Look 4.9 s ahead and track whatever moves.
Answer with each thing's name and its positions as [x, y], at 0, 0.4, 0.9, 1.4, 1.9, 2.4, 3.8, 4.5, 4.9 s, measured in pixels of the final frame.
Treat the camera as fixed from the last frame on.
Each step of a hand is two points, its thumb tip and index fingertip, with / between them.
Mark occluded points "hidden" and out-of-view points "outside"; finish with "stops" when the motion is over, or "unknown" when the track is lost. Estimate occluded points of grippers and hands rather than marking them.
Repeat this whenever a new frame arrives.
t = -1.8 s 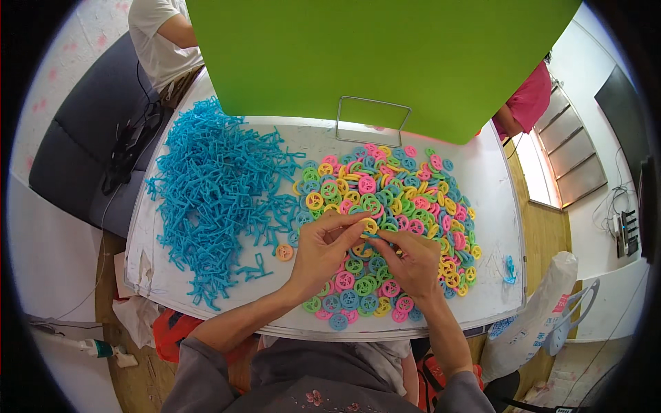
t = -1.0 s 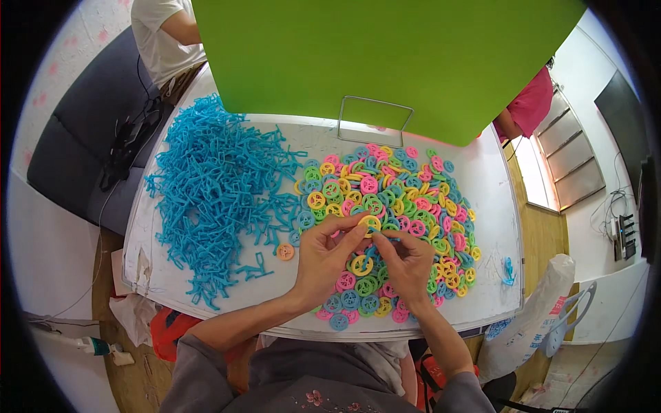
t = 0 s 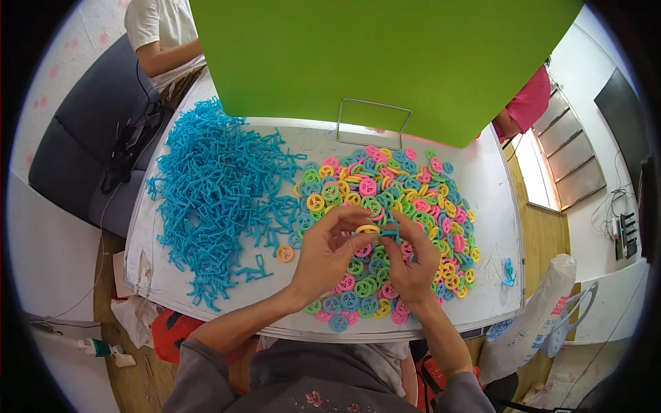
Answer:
yellow plastic wheel: [367, 229] [370, 234] [506, 246] [509, 250] [513, 254] stops
blue toy bike frame with yellow wheel: [387, 232] [393, 236] [515, 252] [514, 257] [513, 263] stops
left hand: [368, 236]/[367, 216] [365, 240]/[364, 225] [372, 245]/[376, 241] [338, 210]/[337, 191] [267, 250]/[265, 234] [257, 244]/[256, 237] [367, 224]/[366, 222] [369, 230]/[368, 225] [366, 231]/[366, 226]
right hand: [387, 237]/[392, 217] [387, 248]/[393, 228] [519, 248]/[518, 246] [501, 238]/[502, 231] [386, 230]/[382, 220] [386, 238]/[381, 226] [404, 227]/[388, 235] [403, 224]/[388, 234] [396, 229]/[379, 236]

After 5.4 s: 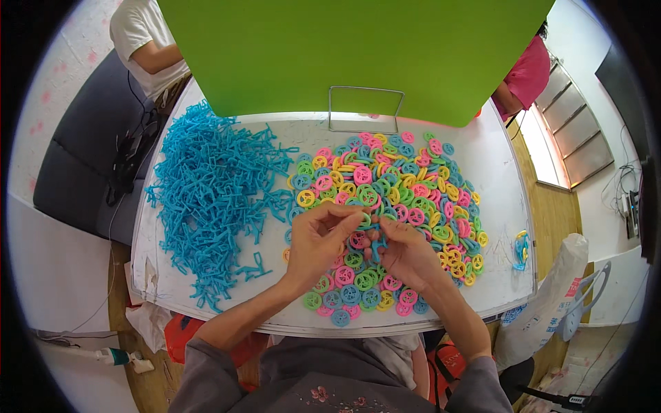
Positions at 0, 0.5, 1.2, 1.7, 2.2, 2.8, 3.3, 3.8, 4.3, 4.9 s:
left hand: [356, 219]/[361, 212] [355, 218]/[360, 211] [353, 218]/[357, 211] [356, 220]/[360, 207] [355, 222]/[362, 208] [354, 219]/[360, 207] [355, 223]/[359, 211] [350, 217]/[354, 205] [349, 218]/[350, 198] [347, 226]/[352, 211]
right hand: [387, 216]/[368, 215] [369, 235]/[375, 218] [369, 234]/[372, 226] [367, 234]/[369, 228] [367, 236]/[374, 225] [370, 234]/[375, 229] [369, 234]/[376, 227] [366, 232]/[371, 223] [366, 231]/[370, 224] [364, 235]/[371, 229]

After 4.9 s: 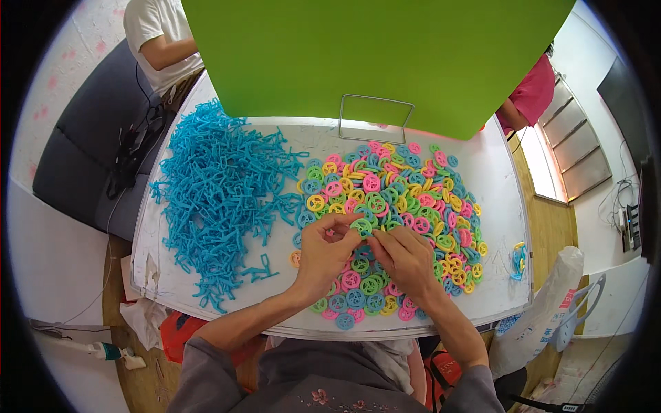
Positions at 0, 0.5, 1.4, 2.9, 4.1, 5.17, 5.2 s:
green plastic wheel: [362, 228] [364, 229] [364, 228] [379, 224] [370, 226] [420, 201] [420, 200]
blue toy bike frame: hidden hidden [381, 230] [398, 220] [391, 224] [432, 208] [432, 207]
left hand: [356, 232]/[361, 218] [358, 235]/[365, 220] [354, 219]/[361, 217] [365, 238]/[374, 221] [367, 233]/[366, 221] [363, 221]/[371, 211] [362, 218]/[368, 207]
right hand: [372, 242]/[380, 235] [372, 242]/[379, 235] [378, 237]/[381, 219] [385, 232]/[384, 229] [389, 237]/[388, 223] [417, 213]/[412, 198] [416, 214]/[411, 201]

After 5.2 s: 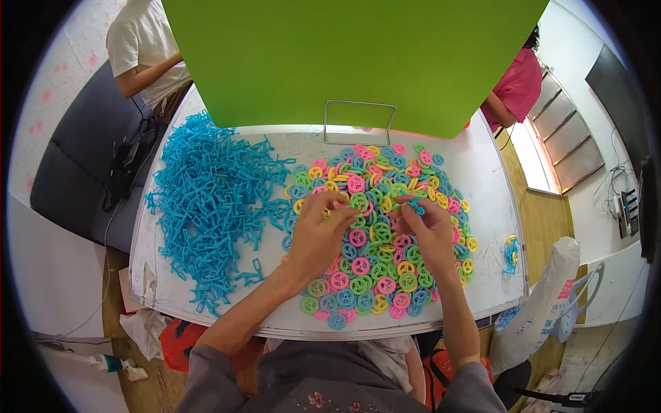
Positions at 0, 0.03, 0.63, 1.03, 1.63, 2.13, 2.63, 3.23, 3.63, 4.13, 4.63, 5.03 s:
blue toy bike frame: [416, 205] [416, 205] [383, 228] [378, 235] [370, 234] [369, 234] [364, 235] [368, 227] [372, 225] [360, 227] stops
green plastic wheel: hidden hidden [355, 219] [355, 224] [345, 222] [344, 222] [337, 224] [342, 218] [349, 222] [345, 216] [350, 220] [351, 220]
left hand: [349, 222]/[356, 211] [348, 219]/[353, 208] [349, 217]/[352, 210] [351, 222]/[350, 217] [343, 219]/[341, 221] [342, 220]/[340, 221] [337, 221]/[335, 223] [340, 218]/[340, 219] [346, 222]/[347, 223] [342, 218]/[344, 220] [346, 223]/[348, 219] [345, 226]/[351, 227]
right hand: [402, 211]/[397, 197] [400, 212]/[396, 200] [376, 235]/[380, 224] [368, 241]/[368, 233] [364, 238]/[357, 236] [364, 238]/[356, 237] [362, 239]/[355, 234] [365, 232]/[357, 236] [366, 233]/[362, 226] [366, 238]/[366, 215] stops

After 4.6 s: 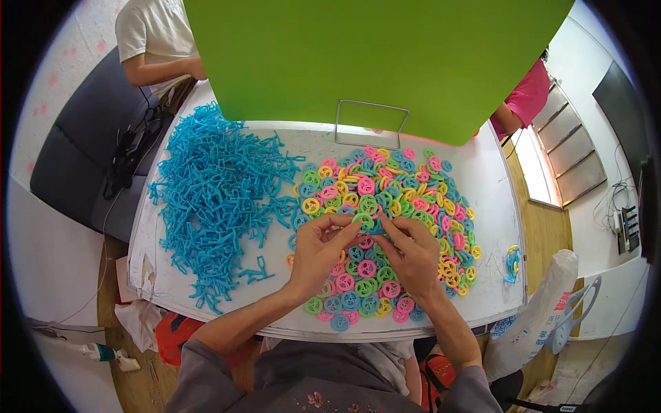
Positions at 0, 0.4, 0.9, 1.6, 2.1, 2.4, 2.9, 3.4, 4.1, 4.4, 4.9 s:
blue toy bike frame: [378, 229] [376, 233] [374, 231] [377, 232] [391, 230] [385, 232] [514, 234] [515, 249] stops
green plastic wheel: [364, 222] [364, 223] [363, 220] [362, 225] [371, 226] [359, 226] [502, 225] [507, 242] stops
blue toy bike frame: [256, 274] [256, 274] [256, 274] [256, 274] [256, 274] [256, 274] [256, 274] [256, 274] [259, 269] [299, 242] [405, 215]
left hand: [356, 225]/[357, 221] [354, 228]/[360, 229] [357, 225]/[358, 214] [354, 229]/[356, 220] [363, 234]/[366, 217] [361, 237]/[362, 219] [377, 253]/[380, 225] [359, 232]/[366, 217] [256, 276]/[252, 262] [295, 249]/[292, 234] [332, 193]/[330, 180]
right hand: [378, 239]/[384, 216] [374, 240]/[379, 218] [371, 240]/[378, 218] [373, 242]/[379, 224] [387, 237]/[396, 221] [390, 240]/[402, 212] [512, 240]/[521, 225] [519, 249]/[523, 246] [400, 233]/[396, 223] [363, 244]/[359, 223] [394, 218]/[399, 199]

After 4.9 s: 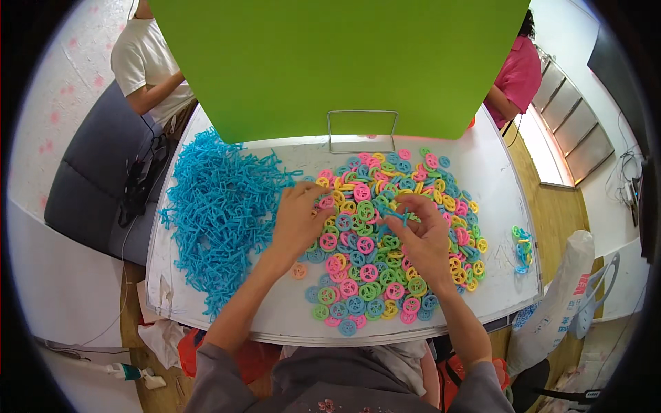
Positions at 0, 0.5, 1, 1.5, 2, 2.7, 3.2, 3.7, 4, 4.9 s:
blue toy bike frame: [399, 218] [382, 227] [370, 242] [366, 245] [367, 238] [368, 235] stops
left hand: [329, 203]/[326, 191] [352, 226]/[359, 216] [355, 233]/[361, 217] [352, 230]/[355, 224] [348, 234]/[355, 227] [350, 230]/[359, 217] [352, 231]/[356, 215] stops
right hand: [389, 221]/[392, 203] [388, 235]/[386, 212] [372, 243]/[368, 234] [371, 243]/[368, 236] [369, 242]/[367, 234] [371, 236]/[369, 228] [372, 235]/[374, 226] [373, 232]/[374, 223] [371, 236]/[374, 224] [370, 236]/[371, 228]

